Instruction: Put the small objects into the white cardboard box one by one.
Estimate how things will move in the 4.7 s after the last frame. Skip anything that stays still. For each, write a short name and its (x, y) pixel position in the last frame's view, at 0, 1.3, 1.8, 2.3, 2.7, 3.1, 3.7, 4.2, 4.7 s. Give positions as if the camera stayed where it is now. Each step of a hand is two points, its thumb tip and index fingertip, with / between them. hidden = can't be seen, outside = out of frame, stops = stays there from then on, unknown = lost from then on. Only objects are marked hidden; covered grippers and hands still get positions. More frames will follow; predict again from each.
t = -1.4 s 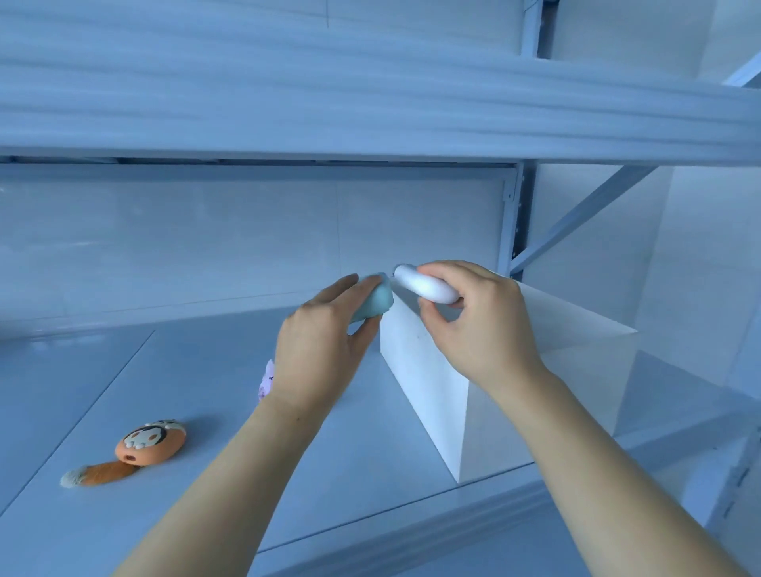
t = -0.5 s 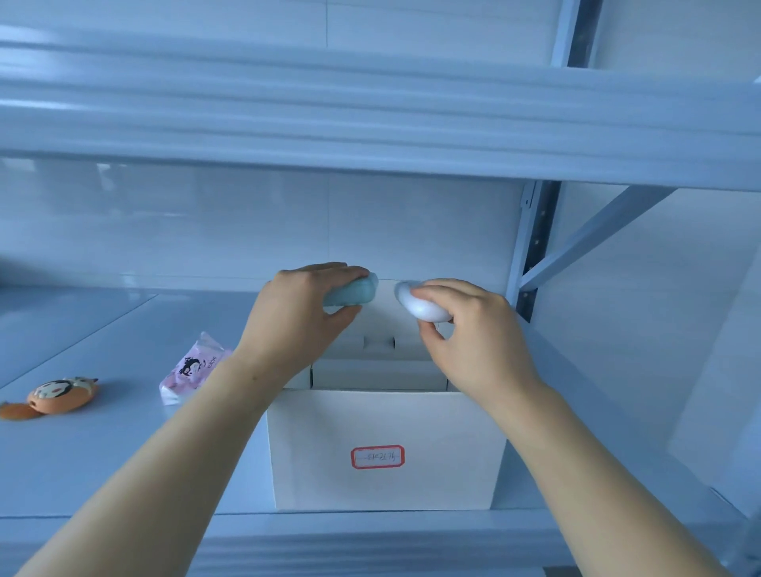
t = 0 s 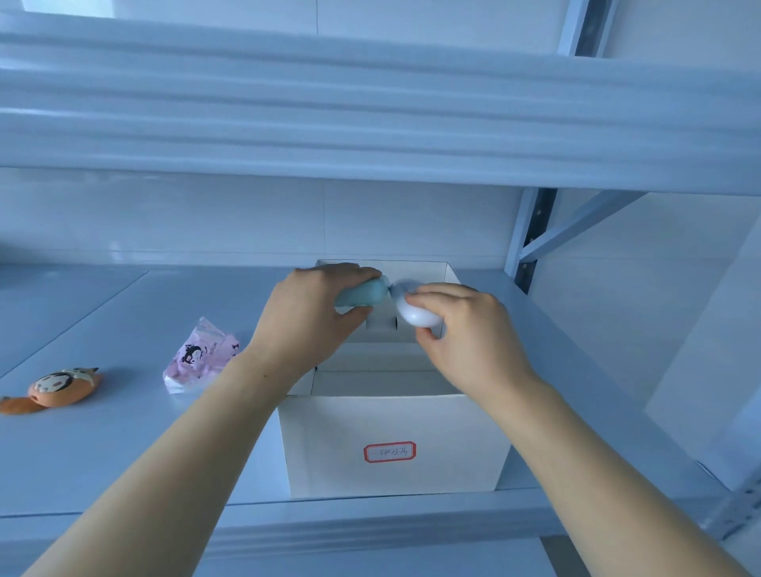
teal plastic correction tape: (364, 293) (365, 315) (366, 319) (382, 321) (378, 331) (393, 330) (389, 335) (375, 370) hidden
white oval correction tape: (416, 309) (413, 387) (413, 387) (413, 387) (413, 387) (413, 387) hidden hidden hidden
left hand: (364, 301)/(382, 278) (361, 322)/(378, 303) (362, 326)/(377, 309) (383, 329)/(400, 308) (376, 342)/(394, 322) (382, 373)/(397, 327) (387, 345)/(397, 313) (380, 382)/(384, 359) (400, 351)/(406, 354)
right hand: (432, 328)/(411, 305) (399, 351)/(414, 324) (409, 331)/(418, 318) (397, 399)/(414, 391) (419, 409)/(450, 393) (422, 406)/(450, 390) (430, 416)/(465, 403) stops

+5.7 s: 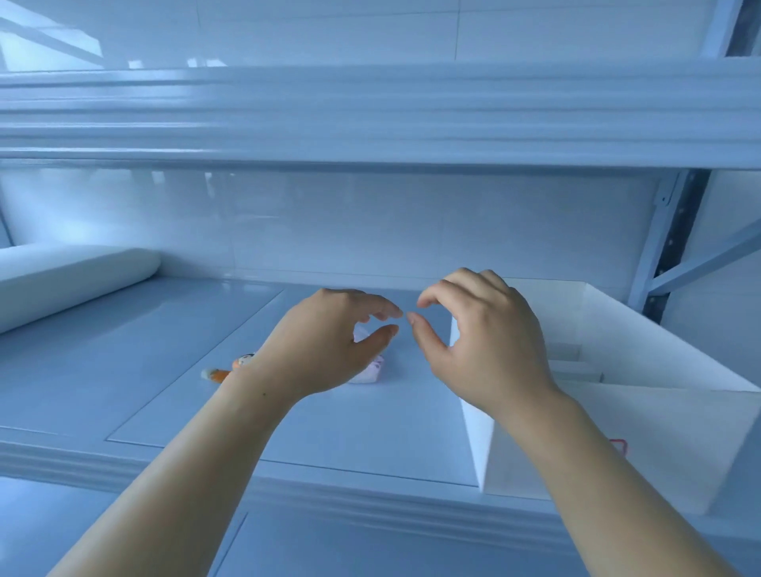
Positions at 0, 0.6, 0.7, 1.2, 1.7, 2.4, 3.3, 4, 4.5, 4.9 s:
white cardboard box with red label: (601, 399) (601, 399) (601, 399) (601, 399) (601, 399) (601, 399) (601, 399) (601, 399) (601, 399) (567, 391)
pink cartoon tissue packet: (369, 363) (369, 363) (369, 363) (366, 358) (387, 356) (558, 282) (535, 388) stops
orange cartoon case with furry tail: (241, 364) hidden hidden hidden (315, 387) (506, 289) (533, 324) (559, 345) hidden hidden
left hand: (392, 325)/(402, 316) (265, 381)/(281, 370) (268, 388)/(283, 367) (282, 367)/(296, 360) (297, 393)/(320, 381) (503, 298)/(524, 269) (544, 329)/(558, 305) (568, 352)/(595, 328) (585, 332)/(585, 341) (625, 399)/(587, 384)
right hand: (414, 313)/(426, 309) (324, 373)/(328, 361) (322, 377)/(326, 356) (346, 380)/(344, 379) (364, 369)/(360, 370) (590, 305)/(584, 300) (615, 344)/(614, 328) (624, 393)/(628, 384) (627, 393)/(634, 383) (620, 404)/(632, 386)

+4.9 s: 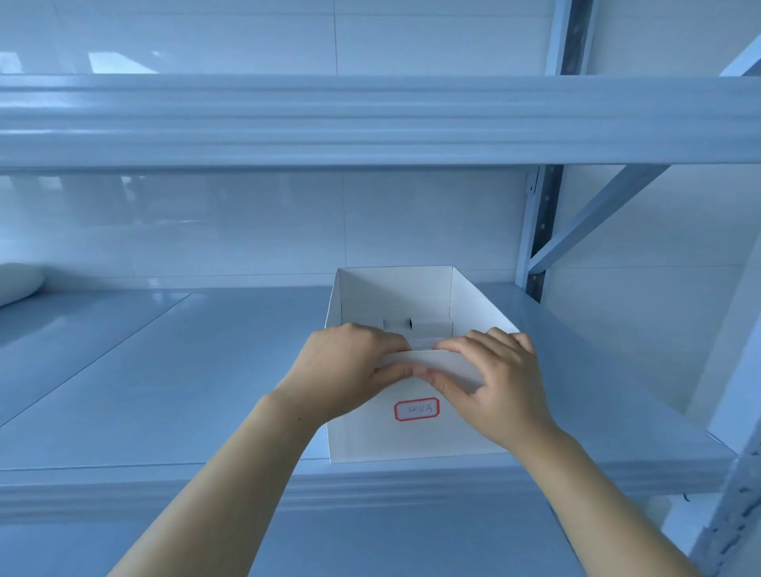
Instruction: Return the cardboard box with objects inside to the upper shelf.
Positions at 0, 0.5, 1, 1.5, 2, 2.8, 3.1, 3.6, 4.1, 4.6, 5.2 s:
white cardboard box with red label: (416, 363) (412, 361) (412, 362) (414, 369) (416, 371) (464, 433) (510, 505) outside outside outside outside
left hand: (420, 362)/(405, 353) (409, 377)/(400, 353) (398, 375)/(394, 342) (402, 428)/(376, 369) (395, 459)/(370, 382) outside/(438, 516) outside unknown
right hand: (422, 367)/(439, 351) (415, 384)/(445, 361) (406, 379)/(450, 366) (411, 429)/(443, 370) (414, 438)/(454, 378) outside/(584, 518) outside unknown

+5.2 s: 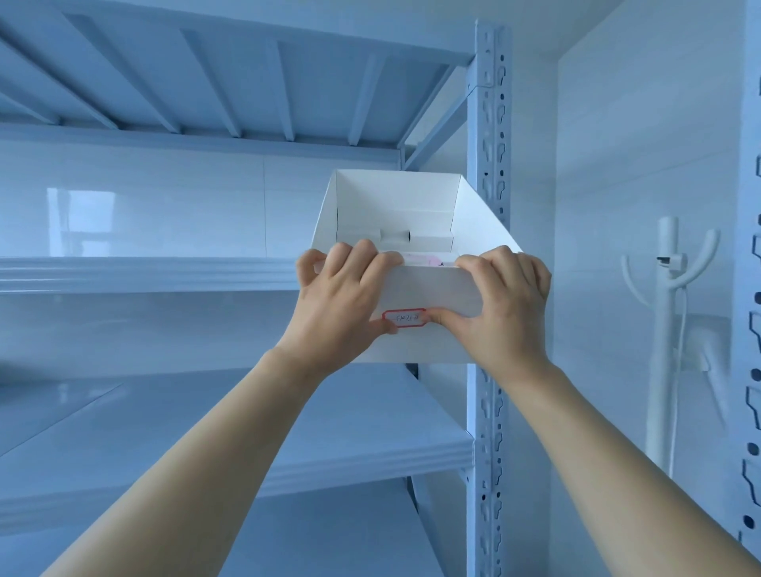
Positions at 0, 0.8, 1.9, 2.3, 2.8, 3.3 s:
white cardboard box with red label: (413, 268) (388, 234) (397, 212) (402, 217) (404, 221) (409, 221)
left hand: (392, 328)/(386, 261) (387, 261)/(380, 202) (394, 242)/(386, 200) (398, 246)/(392, 207) (400, 249)/(397, 215) (403, 245)/(403, 212)
right hand: (422, 307)/(459, 263) (399, 254)/(433, 201) (413, 237)/(419, 209) (415, 240)/(420, 215) (416, 242)/(424, 217) (418, 239)/(429, 213)

